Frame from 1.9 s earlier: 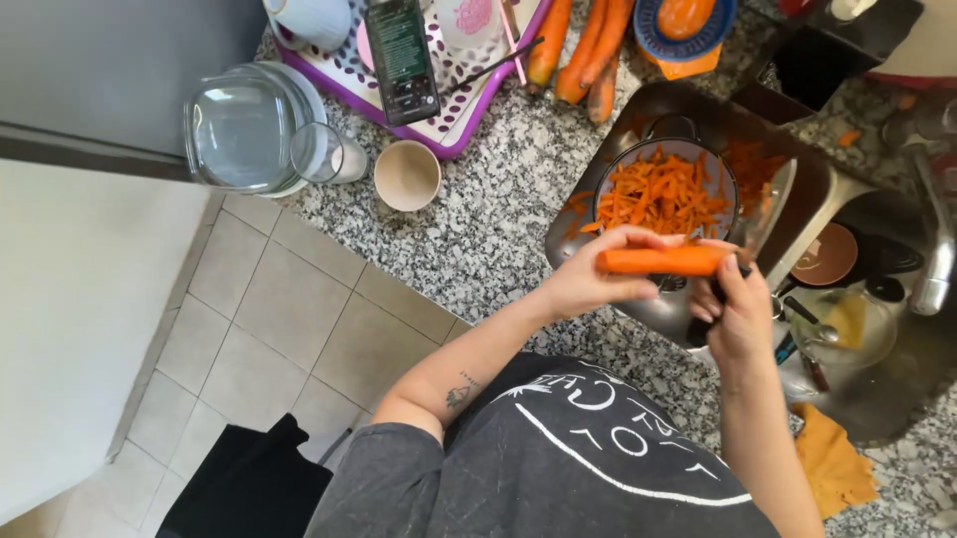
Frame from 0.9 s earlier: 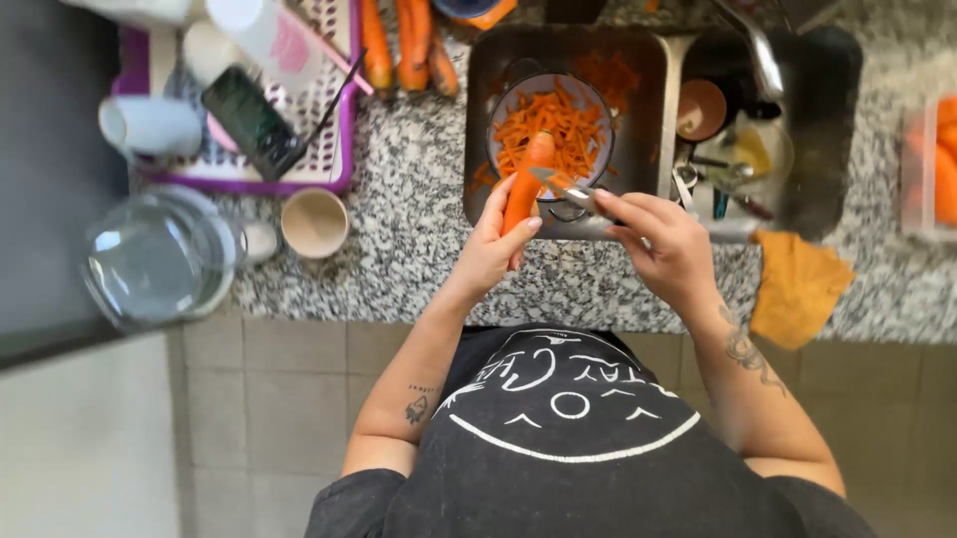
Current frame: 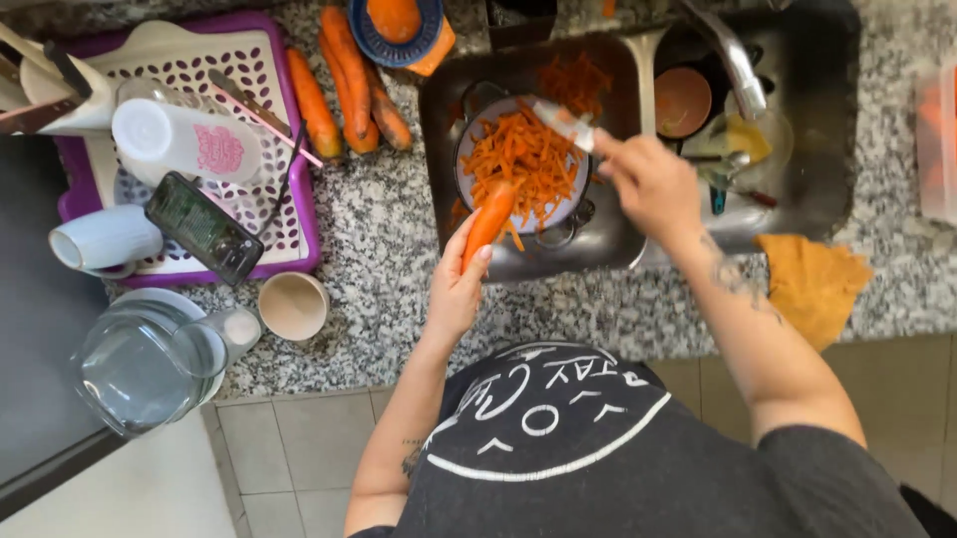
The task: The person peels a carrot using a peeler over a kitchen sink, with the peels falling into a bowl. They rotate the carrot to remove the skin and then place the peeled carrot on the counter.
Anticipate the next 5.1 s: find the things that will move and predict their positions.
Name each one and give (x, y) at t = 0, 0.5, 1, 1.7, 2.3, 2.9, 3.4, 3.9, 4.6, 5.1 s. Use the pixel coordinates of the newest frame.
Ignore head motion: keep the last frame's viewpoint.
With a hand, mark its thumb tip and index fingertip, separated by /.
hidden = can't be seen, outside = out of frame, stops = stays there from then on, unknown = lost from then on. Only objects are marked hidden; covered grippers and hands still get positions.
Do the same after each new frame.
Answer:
carrot: (487, 226) (492, 243) (493, 252) (486, 258) (477, 273) (482, 260) stops
metal peeler with black handle: (576, 131) (548, 171) (537, 212) (529, 212) (503, 233) (542, 176) (499, 247) (552, 176) (493, 250) (560, 158)
left hand: (487, 252)/(476, 216) (488, 255)/(499, 233) (497, 260)/(489, 231) (496, 269)/(480, 228) (491, 268)/(476, 228) (494, 274)/(478, 234) (481, 266)/(483, 237) (486, 272)/(478, 238) stops
right hand: (596, 180)/(586, 159) (576, 205)/(566, 180) (575, 226)/(560, 211) (570, 226)/(550, 214) (547, 256)/(527, 240) (570, 215)/(552, 199) (542, 255)/(524, 236) (577, 211)/(563, 194) (541, 253)/(522, 238) (579, 200)/(563, 183)

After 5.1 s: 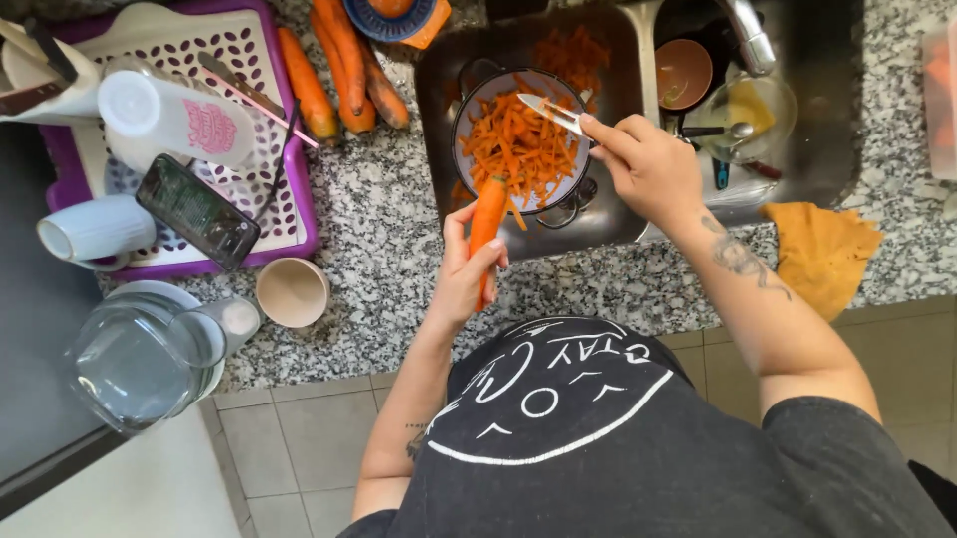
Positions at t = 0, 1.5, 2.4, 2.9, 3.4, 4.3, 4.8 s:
metal peeler with black handle: (567, 120) (510, 188) (551, 138) (518, 182) (506, 200) (515, 185) (560, 122)
left hand: (493, 246)/(480, 213) (483, 227)/(478, 195) (486, 235)/(485, 202) (480, 230)/(484, 201) (493, 244)/(479, 205) (486, 239)/(482, 204) (477, 239)/(486, 210)
right hand: (587, 164)/(570, 146) (547, 210)/(526, 190) (580, 180)/(561, 154) (558, 209)/(539, 185) (554, 218)/(534, 199) (562, 198)/(545, 182) (582, 171)/(564, 148)

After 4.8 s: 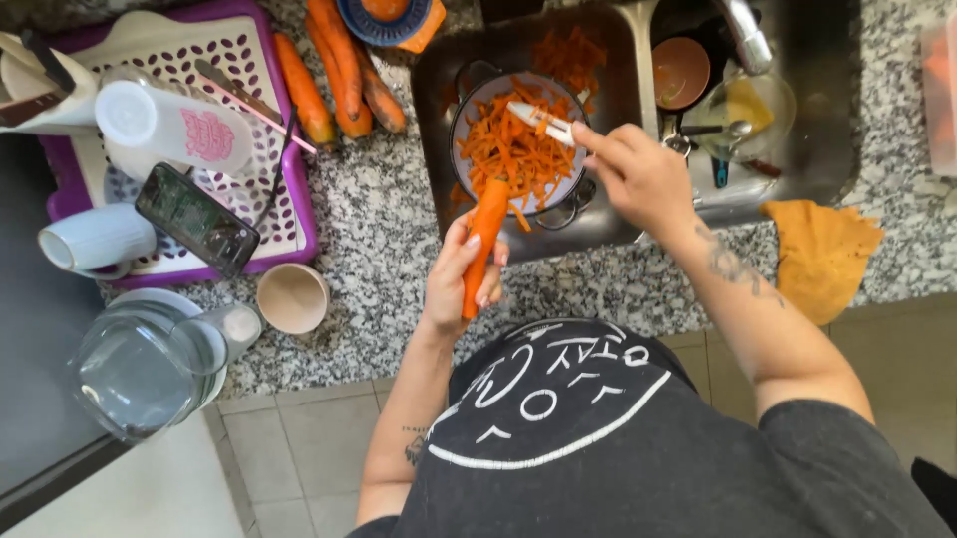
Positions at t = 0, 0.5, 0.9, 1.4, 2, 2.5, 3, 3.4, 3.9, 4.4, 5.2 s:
carrot: (483, 244) (508, 237) (513, 244) (506, 208) (570, 145) (516, 188) (508, 195) (552, 205) outside hidden hidden
metal peeler with black handle: (556, 127) (538, 171) (532, 196) (542, 186) (621, 66) (584, 142) (583, 130) (586, 204) hidden hidden (582, 193)
left hand: (475, 245)/(484, 215) (511, 254)/(510, 211) (517, 251)/(518, 217) (511, 215)/(497, 188) (510, 198)/(513, 210) (514, 180)/(509, 158) (530, 201)/(512, 174) (538, 194)/(535, 173) (535, 217)/(531, 219) (465, 218)/(465, 209) (355, 180)/(330, 130)
right hand: (579, 176)/(561, 153) (560, 192)/(549, 194) (538, 237)/(550, 213) (550, 169)/(543, 196) (593, 105)/(600, 116) (578, 157)/(579, 166) (554, 174)/(570, 163) (566, 237)/(577, 205) outside (875, 101)/(873, 108) (590, 216)/(593, 205)

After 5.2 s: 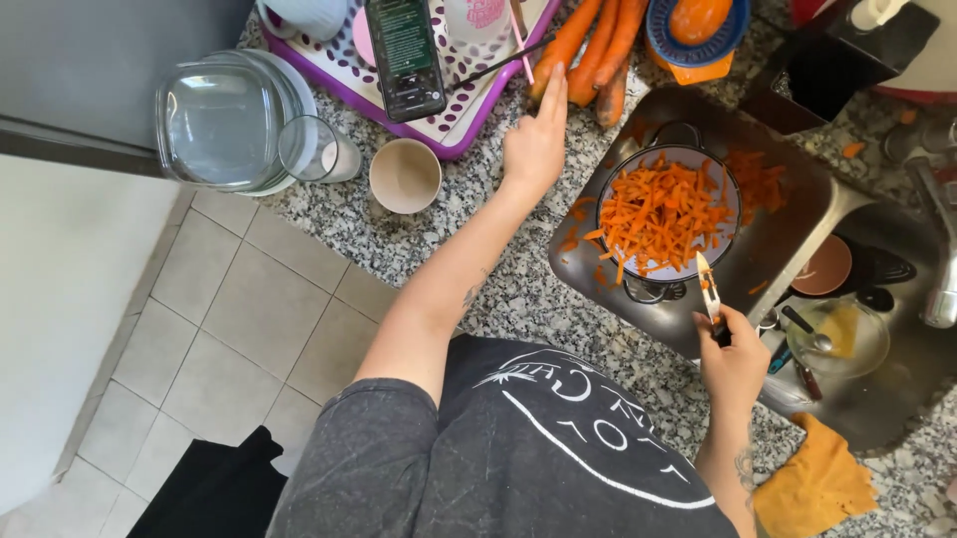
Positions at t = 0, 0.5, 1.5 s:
metal peeler with black handle: (710, 294) (702, 302) (642, 254)
carrot: (565, 45) (556, 76) (524, 153)
left hand: (538, 130)/(562, 76) (535, 143)/(561, 97) (525, 190)/(503, 166)
right hand: (701, 317)/(708, 310) (693, 322)/(700, 318) (635, 285)/(653, 258)

